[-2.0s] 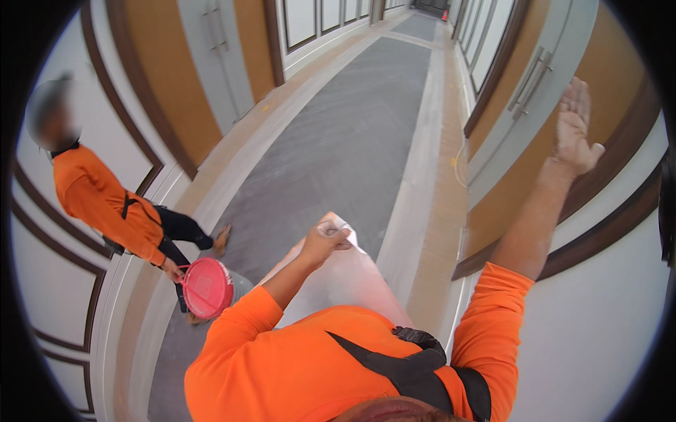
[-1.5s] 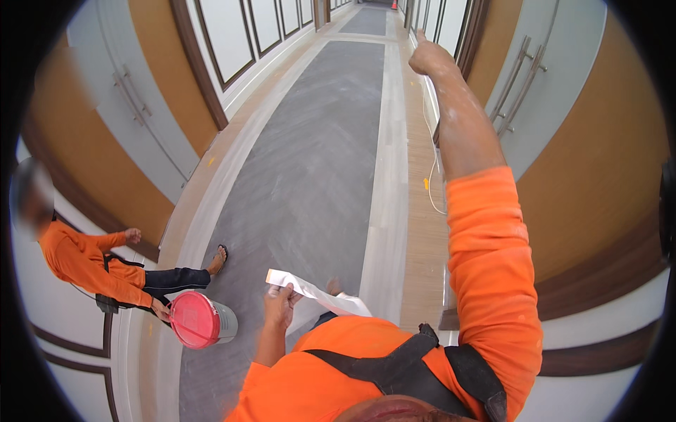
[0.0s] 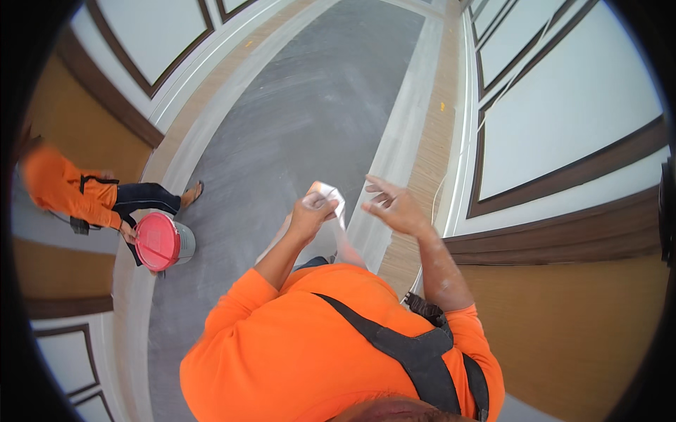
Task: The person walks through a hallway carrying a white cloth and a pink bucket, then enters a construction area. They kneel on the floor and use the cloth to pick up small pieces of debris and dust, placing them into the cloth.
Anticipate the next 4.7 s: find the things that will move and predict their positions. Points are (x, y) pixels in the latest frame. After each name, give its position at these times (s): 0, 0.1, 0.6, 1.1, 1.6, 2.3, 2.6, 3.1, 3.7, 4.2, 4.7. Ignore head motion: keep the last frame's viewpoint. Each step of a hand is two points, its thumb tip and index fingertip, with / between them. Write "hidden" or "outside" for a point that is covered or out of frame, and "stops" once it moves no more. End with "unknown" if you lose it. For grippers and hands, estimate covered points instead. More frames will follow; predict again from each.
white cloth sack with orange trim: (325, 234) (346, 211) (403, 69) (415, 16) (431, 2) outside outside outside outside outside outside
left hand: (333, 202)/(333, 198) (359, 172)/(357, 170) (402, 49)/(393, 50) (416, 4)/(411, 6) outside/(430, 2) outside outside outside outside outside outside
right hand: (367, 198)/(372, 173) (372, 183)/(381, 162) (410, 61)/(413, 51) (429, 17)/(427, 20) (439, 2)/(440, 5) outside outside outside outside outside outside

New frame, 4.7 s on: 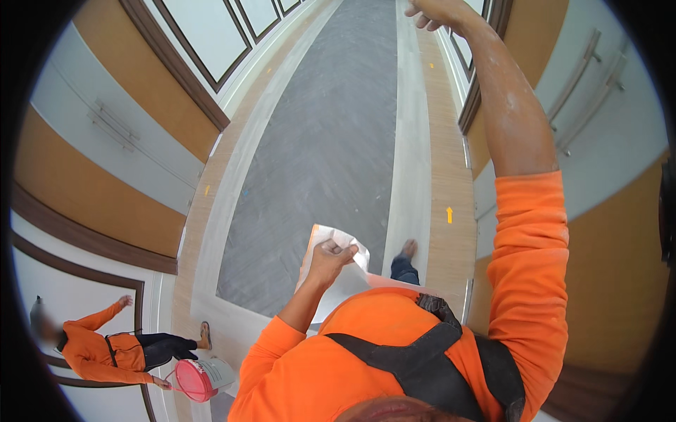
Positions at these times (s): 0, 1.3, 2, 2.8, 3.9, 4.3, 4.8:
white cloth sack with orange trim: (343, 272) (366, 19) outside outside outside outside outside
left hand: (353, 245)/(350, 243) (367, 9)/(367, 13) outside outside outside outside outside
right hand: (406, 4)/outside (403, 16)/(406, 19) outside/(400, 0) outside outside outside outside

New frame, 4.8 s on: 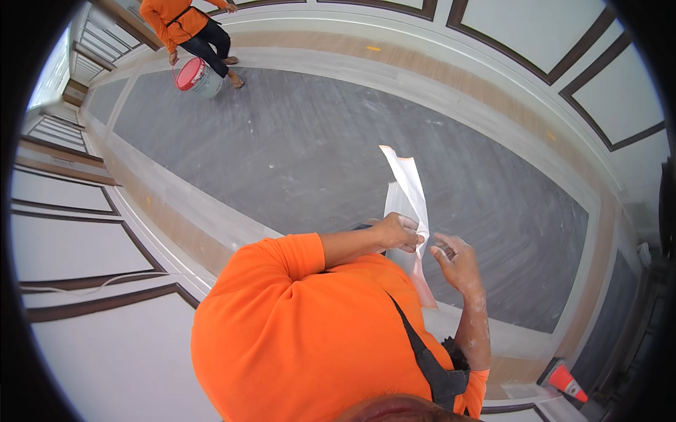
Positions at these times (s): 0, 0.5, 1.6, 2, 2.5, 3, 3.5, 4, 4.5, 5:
white cloth sack with orange trim: (410, 207) (492, 267) (535, 255) (428, 147) (251, 127) (205, 138) (220, 159) (231, 166) stops
white bucket with pink rim: (203, 79) (203, 79) (203, 79) (203, 79) (203, 79) (203, 79) (203, 79) (203, 79) (235, 82) (228, 78)
left hand: (423, 239)/(418, 232) (514, 301)/(509, 295) (485, 269)/(482, 263) (308, 177)/(313, 184) (170, 182)/(167, 181) (177, 178)/(176, 174) (215, 184)/(210, 181) (233, 180)/(227, 176) stops
right hand: (432, 251)/(438, 237) (517, 298)/(515, 294) (540, 286)/(538, 277) (463, 153)/(463, 132) (287, 150)/(297, 152) (278, 94)/(290, 102) (294, 98)/(303, 101) (309, 88)/(319, 98) (312, 80)/(321, 85) (303, 79)/(312, 81)

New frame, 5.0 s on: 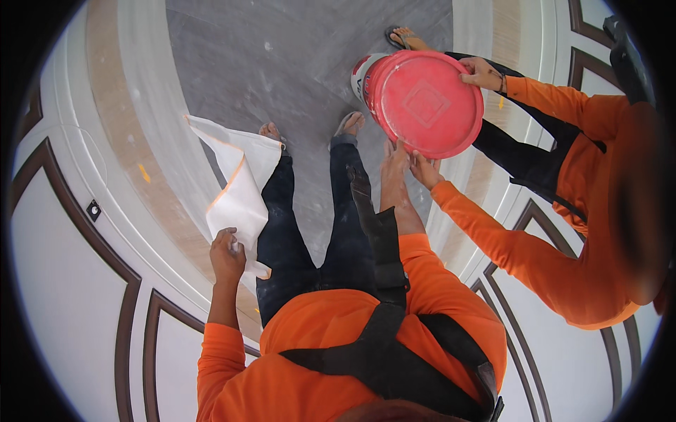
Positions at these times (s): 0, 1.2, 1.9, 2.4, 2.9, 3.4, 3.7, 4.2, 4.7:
white cloth sack with orange trim: (238, 185) (364, 114) (341, 105) (347, 106) (334, 95) (345, 90) (332, 103) stops
white bucket with pink rim: (376, 81) (438, 104) (420, 94) (429, 93) (420, 81) (439, 80) (419, 84) (426, 90) (430, 88)
pink bucket lid: (428, 103) (428, 103) (395, 62) (393, 70) (375, 56) (394, 59) (369, 72) (379, 74) (376, 72)
left hand: (235, 244)/(233, 242) (395, 166)/(375, 126) (372, 135)/(360, 112) (381, 136)/(370, 114) (370, 129)/(358, 112) (379, 127)/(374, 105) (363, 145)/(357, 124) stops
right hand: (402, 137)/(403, 138) (387, 117)/(403, 108) (387, 93)/(393, 76) (403, 96)/(400, 80) (377, 88)/(376, 78) (402, 91)/(401, 83) (371, 101)/(373, 96) (372, 105)/(380, 101) (382, 103)/(384, 101)

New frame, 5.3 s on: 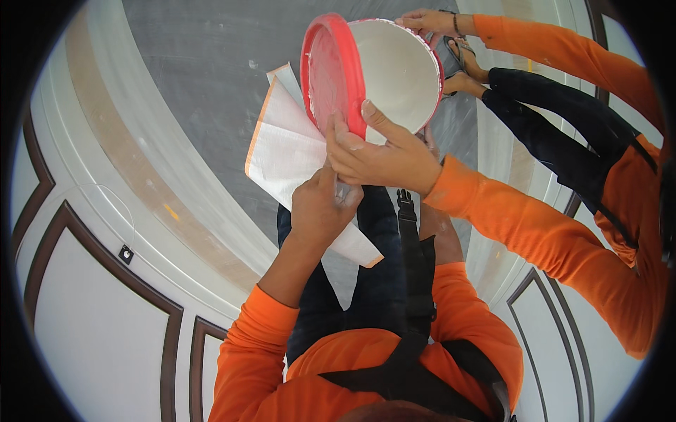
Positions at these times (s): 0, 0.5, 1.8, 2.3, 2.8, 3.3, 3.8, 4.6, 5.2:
white cloth sack with orange trim: (289, 153) (247, 147) (293, 107) (290, 121) (222, 92) (232, 136) (240, 123) (232, 116) (354, 114)
white bucket with pink rim: (389, 80) (351, 80) (404, 103) (380, 61) (352, 63) (331, 45) (343, 40) (373, 66) (426, 86)
pink bucket lid: (333, 82) (275, 93) (385, 82) (338, 27) (271, 41) (233, 43) (252, 42) (277, 66) (425, 75)
left hand: (352, 187)/(340, 163) (294, 172)/(285, 155) (339, 171)/(350, 125) (323, 68)/(323, 29) (255, 106)/(247, 73) (223, 70)/(217, 54) (260, 54)/(252, 25) (304, 148)/(284, 94) (451, 159)/(451, 111)
right hand: (366, 122)/(352, 125) (378, 128)/(387, 112) (392, 149)/(403, 140) (386, 115)/(407, 112) (360, 117)/(393, 103) (333, 71)/(374, 54) (375, 63)/(399, 49) (392, 118)/(415, 102) (441, 128)/(444, 117)

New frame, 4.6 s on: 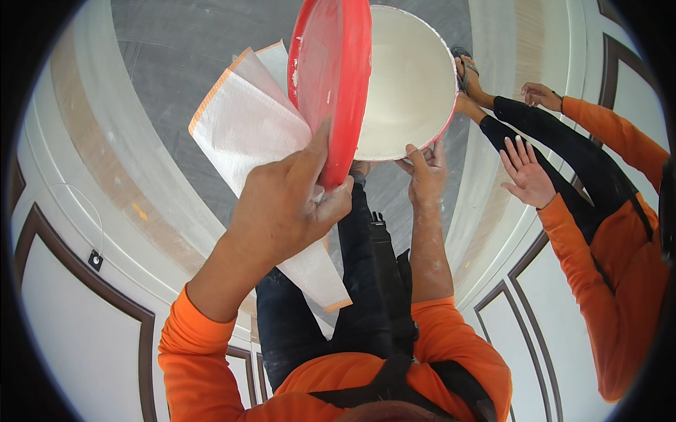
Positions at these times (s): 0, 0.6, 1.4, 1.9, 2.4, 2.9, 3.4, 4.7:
white cloth sack with orange trim: (256, 137) (385, 145) (390, 176) (347, 277) (365, 357) (401, 376) (394, 376) (384, 382)
white bucket with pink rim: (393, 84) (436, 109) (418, 121) (418, 121) (418, 121) (418, 121) hidden hidden
pink bucket lid: (331, 84) (464, 117) (461, 143) (455, 177) (455, 177) (455, 177) hidden hidden
left hand: (343, 187)/(329, 120) (468, 198)/(477, 154) (443, 215)/(457, 169) (343, 296)/(333, 261) (400, 360)/(396, 342) (416, 378)/(414, 368) (417, 376)/(414, 369) (392, 381)/(392, 380)
right hand: (410, 146)/(430, 129) (447, 155)/(448, 142) (430, 232)/(429, 221) (349, 308)/(350, 299) (310, 355)/(301, 350) (384, 389)/(389, 379) (392, 388)/(395, 378) (379, 386)/(378, 383)

